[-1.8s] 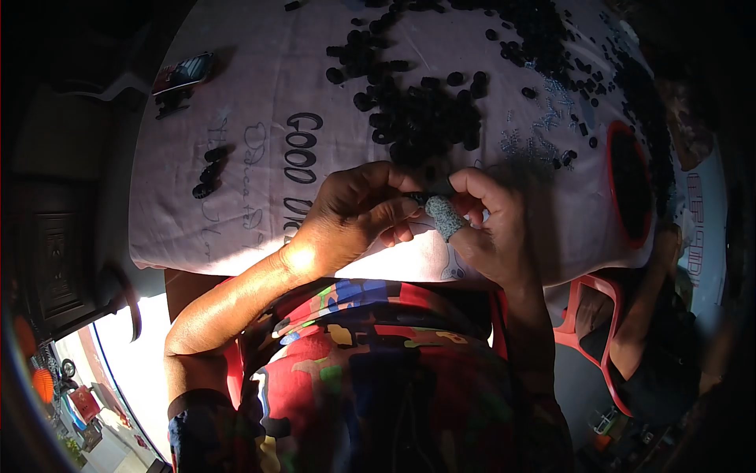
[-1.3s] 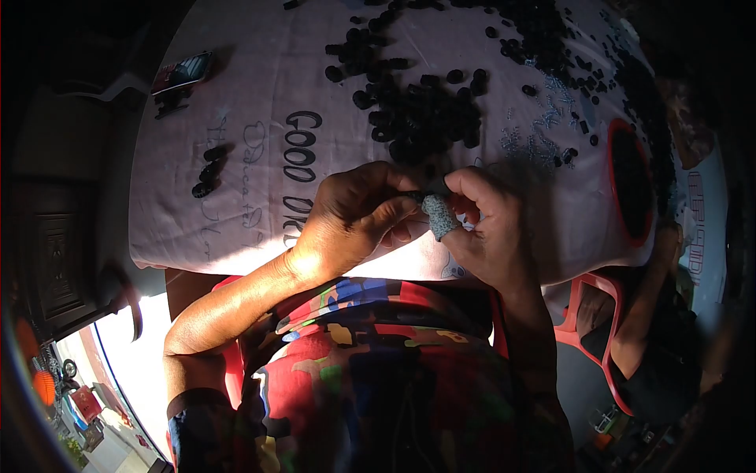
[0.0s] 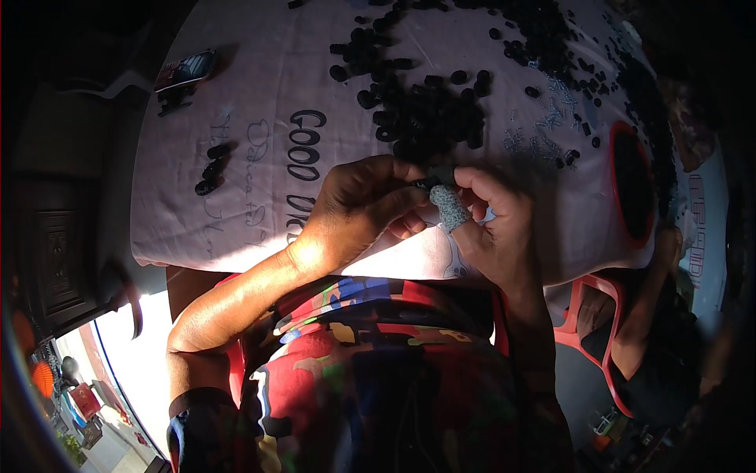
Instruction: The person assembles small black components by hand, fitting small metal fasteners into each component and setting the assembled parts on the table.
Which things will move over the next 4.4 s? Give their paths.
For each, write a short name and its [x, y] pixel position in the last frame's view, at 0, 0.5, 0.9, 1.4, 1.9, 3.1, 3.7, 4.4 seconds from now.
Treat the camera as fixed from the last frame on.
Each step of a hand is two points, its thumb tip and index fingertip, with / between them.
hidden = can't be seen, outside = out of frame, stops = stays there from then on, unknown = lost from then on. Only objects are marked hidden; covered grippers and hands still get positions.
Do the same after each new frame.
left hand: [417, 191]/[426, 181] [417, 189]/[426, 186] [421, 192]/[428, 192] [421, 190]/[429, 190] [418, 199]/[426, 205] [418, 197]/[428, 202] [200, 163]/[197, 147] [225, 169]/[214, 147]
right hand: [446, 204]/[447, 178] [436, 208]/[445, 181] [423, 210]/[438, 176] [421, 209]/[433, 165] [438, 205]/[439, 170] [428, 203]/[434, 173] outside [472, 424]/[458, 363]

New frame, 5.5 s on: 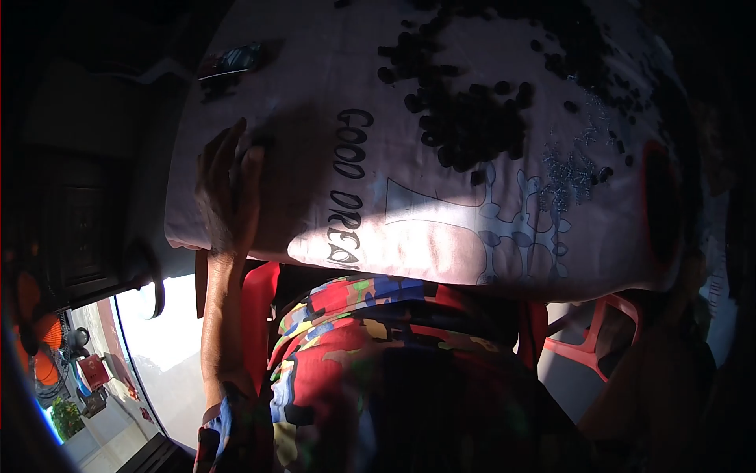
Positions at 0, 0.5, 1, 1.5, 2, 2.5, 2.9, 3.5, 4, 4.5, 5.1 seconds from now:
right hand: [476, 359]/[464, 310] [471, 350]/[460, 306] [500, 341]/[490, 301] [480, 353]/[467, 315] [458, 355]/[437, 319] [569, 216]/[574, 175] [559, 198]/[559, 166] [558, 187]/[555, 153] [547, 195]/[537, 167] [543, 205]/[533, 173] [516, 210]/[517, 182]

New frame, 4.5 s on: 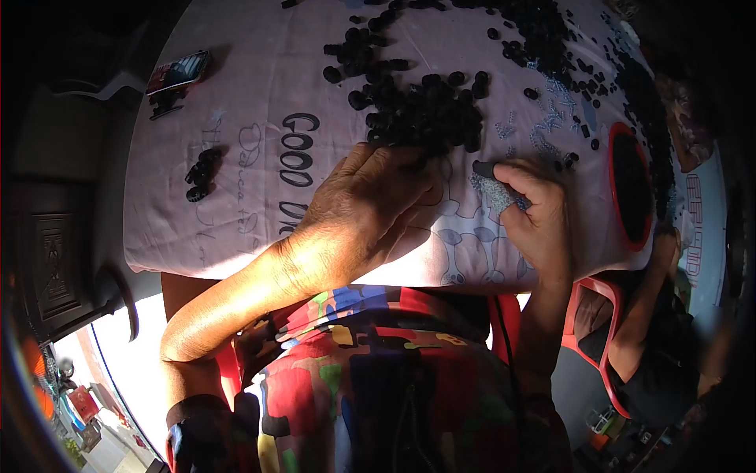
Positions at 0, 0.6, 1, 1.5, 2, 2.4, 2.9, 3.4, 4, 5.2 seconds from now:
tangled bunch of small metal fasteners: hidden [459, 186] [461, 192] [456, 189] [453, 200] [455, 196] [461, 195] [458, 200] [458, 194] [466, 188]
left hand: [417, 210]/[436, 177] [448, 198]/[451, 195] [449, 195]/[450, 193] [447, 199]/[452, 199] [448, 187]/[450, 198] [444, 186]/[454, 190] [449, 204]/[458, 195] [453, 211]/[458, 203] [449, 206]/[458, 191] [449, 193]/[458, 191]
right hand: [505, 198]/[492, 166] [476, 206]/[474, 177] [486, 198]/[486, 179] [464, 209]/[473, 186] [467, 216]/[470, 188] [471, 214]/[472, 187] [473, 216]/[470, 196] [479, 218]/[471, 200] [472, 210]/[475, 179] [472, 210]/[479, 169]

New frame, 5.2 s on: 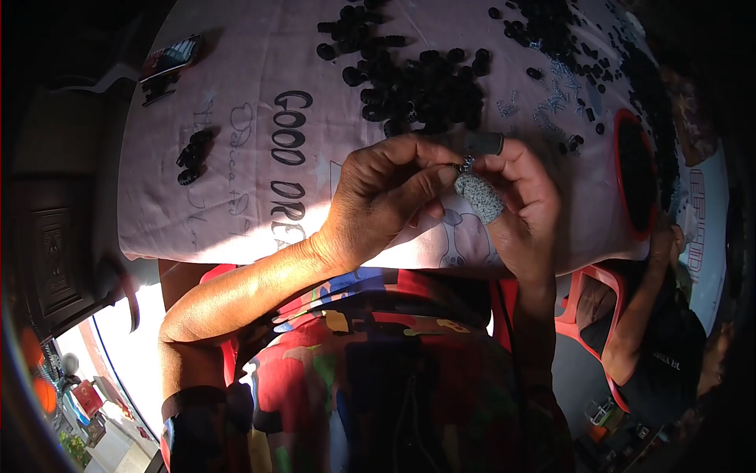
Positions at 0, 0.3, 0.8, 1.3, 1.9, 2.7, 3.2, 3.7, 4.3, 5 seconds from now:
tangled bunch of small metal fasteners: [465, 164] [464, 163] [465, 165] [466, 172] [461, 182] [461, 170] [464, 172] [458, 164] [454, 173] [446, 179]
left hand: [448, 170]/[457, 167] [444, 168]/[449, 164] [448, 169]/[449, 183] [454, 169]/[453, 177] [450, 181]/[453, 180] [444, 173]/[450, 167] [447, 173]/[453, 166] [440, 168]/[447, 162] [444, 179]/[451, 164] [436, 182]/[441, 171]
right hand: [473, 188]/[479, 146] [472, 189]/[486, 153] [473, 192]/[490, 158] [469, 196]/[484, 167] [473, 197]/[476, 170] [467, 191]/[465, 156] [457, 199]/[468, 160] [455, 187]/[460, 172] [471, 197]/[456, 188] [465, 191]/[466, 180]

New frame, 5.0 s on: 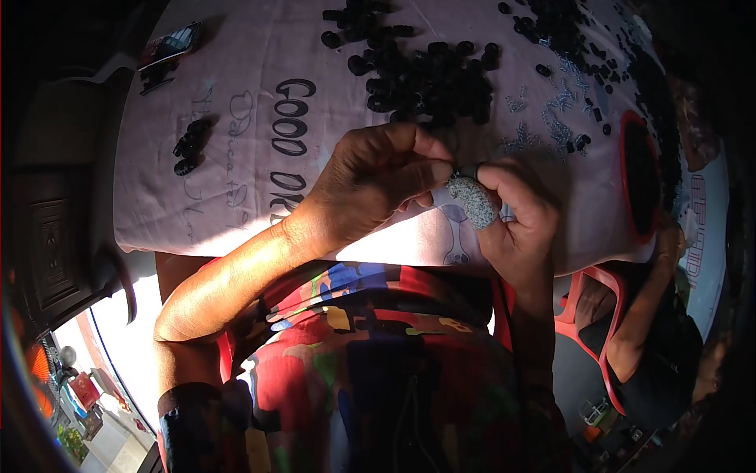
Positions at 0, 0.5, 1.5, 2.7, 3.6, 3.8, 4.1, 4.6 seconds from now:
left hand: [445, 176]/[450, 166] [452, 195]/[463, 172] [450, 169]/[454, 196] [446, 177]/[457, 172] [445, 178]/[465, 165] [441, 179]/[463, 163] [440, 177]/[456, 165] [444, 176]/[457, 165]
right hand: [474, 187]/[475, 176] [478, 192]/[476, 183] [477, 186]/[488, 173] [472, 197]/[487, 179] [468, 197]/[485, 180] [477, 195]/[494, 174] [496, 185]/[498, 159] [469, 201]/[477, 180]

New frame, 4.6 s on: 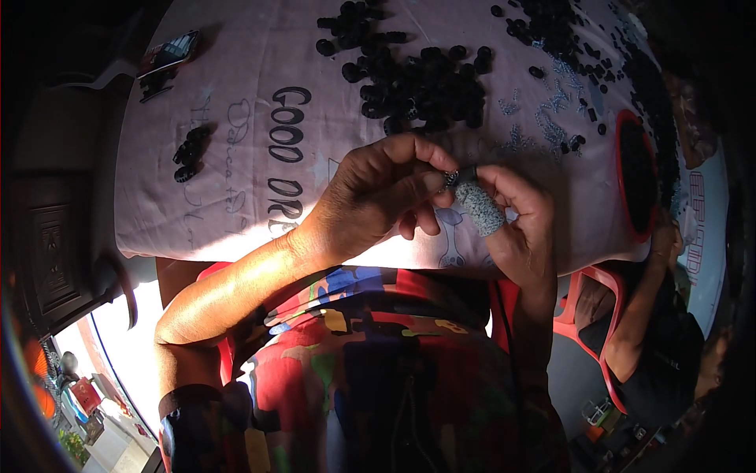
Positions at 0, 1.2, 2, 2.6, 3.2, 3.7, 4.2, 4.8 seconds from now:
small black plastic component: [416, 135] [416, 135] [416, 135] [416, 135] [413, 139] [417, 150] stops
left hand: [437, 180]/[449, 169] [437, 186]/[434, 178] [431, 180]/[437, 179] [402, 171]/[410, 154] [394, 152]/[414, 121] [400, 156]/[419, 131] [398, 150]/[415, 134] [410, 149]/[423, 141]
right hand: [463, 204]/[470, 184] [473, 183]/[489, 164] [454, 198]/[461, 176] [466, 184]/[480, 158] [452, 185]/[447, 160] [454, 188]/[448, 159] [452, 181]/[463, 150] [445, 173]/[445, 143]

